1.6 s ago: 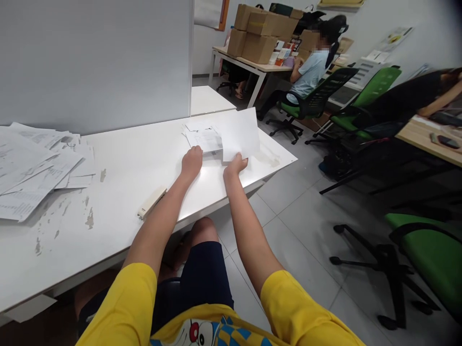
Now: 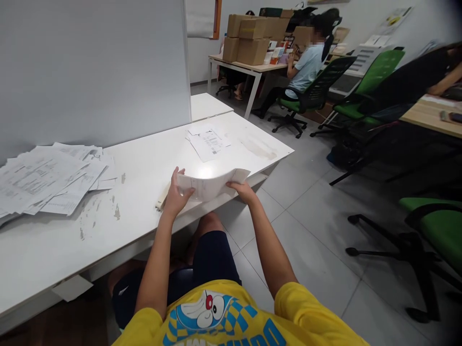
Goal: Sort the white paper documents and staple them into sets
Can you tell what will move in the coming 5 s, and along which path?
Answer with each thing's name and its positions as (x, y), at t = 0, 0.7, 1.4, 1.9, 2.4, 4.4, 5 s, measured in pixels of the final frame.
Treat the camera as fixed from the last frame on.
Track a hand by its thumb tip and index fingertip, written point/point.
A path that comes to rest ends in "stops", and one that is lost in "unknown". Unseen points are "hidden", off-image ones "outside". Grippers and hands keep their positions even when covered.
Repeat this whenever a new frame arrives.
cream stapler: (161, 201) (165, 195) (169, 189) (170, 191) (170, 191) stops
white paper set with faint table print: (212, 185) (203, 183) (200, 188) (199, 191) (201, 191) hidden (79, 177)
left hand: (193, 186)/(179, 168) (176, 186)/(170, 175) (168, 195)/(170, 183) (167, 195)/(172, 184) (166, 195)/(173, 186) (164, 192)/(167, 184) (164, 192)/(168, 184)
right hand: (226, 181)/(225, 178) (217, 182)/(218, 182) (215, 187)/(215, 185) (213, 189)/(211, 187) (216, 190)/(211, 185) unknown

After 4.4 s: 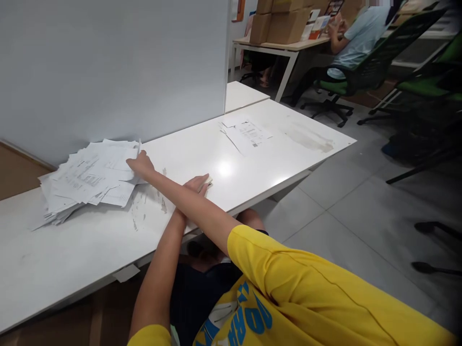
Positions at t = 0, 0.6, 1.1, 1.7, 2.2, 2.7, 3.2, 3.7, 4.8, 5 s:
cream stapler: (208, 181) (207, 182) (204, 185) (192, 191) stops
white paper set with faint table print: hidden (132, 168) (132, 168) (128, 163) (109, 164) (94, 161) stops
white paper set with QR code: (248, 133) (248, 133) (248, 135) (248, 131) (248, 133) (248, 132) (258, 152) (266, 176) (238, 145) (234, 162)
left hand: (207, 185)/(208, 176) (206, 185)/(209, 176) (200, 181)/(203, 174) (153, 176)/(137, 170) (141, 175)/(117, 167) (111, 165)/(80, 157) (236, 194)/(244, 183) (254, 202)/(262, 191) (235, 176)/(209, 146) (231, 187)/(201, 159)

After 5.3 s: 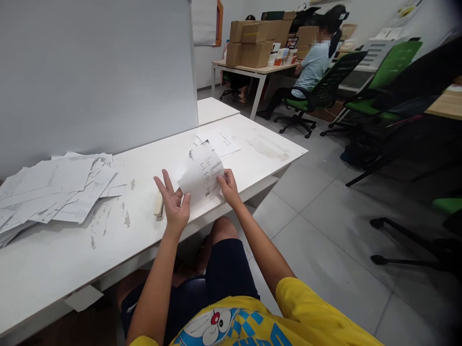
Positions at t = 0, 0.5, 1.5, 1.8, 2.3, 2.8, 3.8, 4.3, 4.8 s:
cream stapler: (159, 205) (159, 205) (168, 203) (162, 210) (175, 211) (175, 211) (174, 212) (170, 214) (166, 217)
white paper set with QR code: (201, 179) (212, 191) (212, 210) (212, 211) (214, 217) (212, 216) (215, 213) (106, 187) (53, 186)
left hand: (191, 194)/(155, 177) (192, 197)/(170, 180) (165, 208)/(169, 198) (163, 213)/(166, 201) (173, 215)/(177, 204) (173, 216)/(180, 206) (172, 216)/(179, 205) (172, 221)/(174, 216) (166, 212)/(170, 204)
right hand: (219, 175)/(219, 176) (217, 178)/(218, 175) (218, 221)/(219, 221) (215, 222)/(216, 222) (216, 229)/(218, 234) (214, 228)/(216, 236) (221, 222)/(223, 231) (116, 200)/(131, 209) (92, 160)/(100, 158)

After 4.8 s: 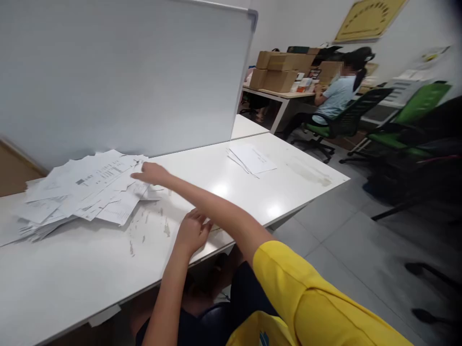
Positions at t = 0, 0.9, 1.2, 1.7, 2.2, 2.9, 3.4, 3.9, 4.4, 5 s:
white paper set with sparse text: (253, 159) (262, 160) (260, 159) (263, 160) (261, 158) (265, 157) (264, 213) (262, 218) (264, 225) (256, 185)
left hand: (211, 221)/(213, 213) (206, 216)/(210, 213) (206, 215)/(210, 213) (205, 214)/(208, 214) (202, 214)/(205, 213) (200, 212)/(203, 210) (262, 223)/(255, 209) (259, 228)/(259, 225) (259, 229)/(256, 232) (259, 196)/(237, 174)
right hand: (144, 157)/(149, 156) (270, 171)/(268, 175) (263, 173)/(267, 170) (264, 173)/(265, 169) (267, 173)/(267, 168) (277, 169)/(271, 165) (292, 231)/(283, 219) (277, 252)/(263, 237) (287, 224)/(286, 209) (281, 196)/(275, 197)

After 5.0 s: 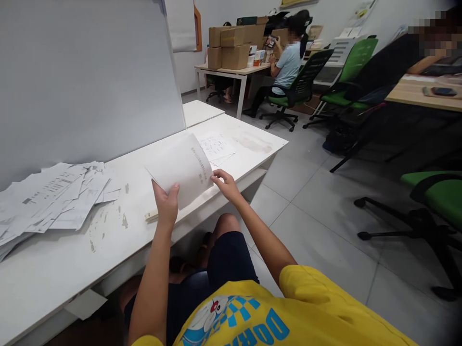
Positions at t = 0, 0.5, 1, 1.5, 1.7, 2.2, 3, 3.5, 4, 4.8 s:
cream stapler: (152, 215) (152, 215) (152, 215) (168, 211) (167, 211) (168, 211) (166, 219) (163, 216) (160, 213) (160, 213)
white paper set with sparse text: (181, 172) (182, 180) (211, 194) (209, 210) (207, 212) (206, 209) (90, 199) (13, 225) (0, 207) (0, 207)
left hand: (177, 181)/(160, 166) (173, 179)/(161, 167) (169, 195)/(164, 179) (168, 215)/(169, 202) (168, 215)/(168, 202) (168, 215)/(171, 204) (172, 221)/(173, 209) unknown
right hand: (212, 176)/(210, 177) (206, 183)/(205, 181) (217, 206)/(216, 205) (209, 219)/(210, 220) (206, 221)/(208, 223) (207, 220)/(209, 222) (112, 207)/(117, 211) (37, 210)/(47, 208) (200, 163)/(204, 154) (221, 156)/(219, 161)

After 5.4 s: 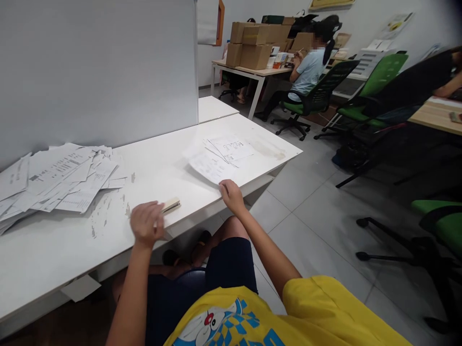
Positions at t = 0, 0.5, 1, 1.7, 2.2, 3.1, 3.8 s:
white printed form paper set: (212, 166) (217, 192) (219, 195) (220, 196) (226, 202) (229, 195) (230, 194)
left hand: (167, 212)/(172, 204) (219, 210)/(221, 200) (219, 215)/(226, 206) (196, 186)/(196, 194) (215, 219)/(226, 209) (220, 210)/(232, 202) (220, 208)/(227, 200)
right hand: (223, 185)/(220, 187) (253, 199)/(251, 198) (245, 199)/(237, 197) (231, 205)/(231, 199) (236, 205)/(238, 205) (253, 200)/(242, 197) (252, 202)/(246, 200)

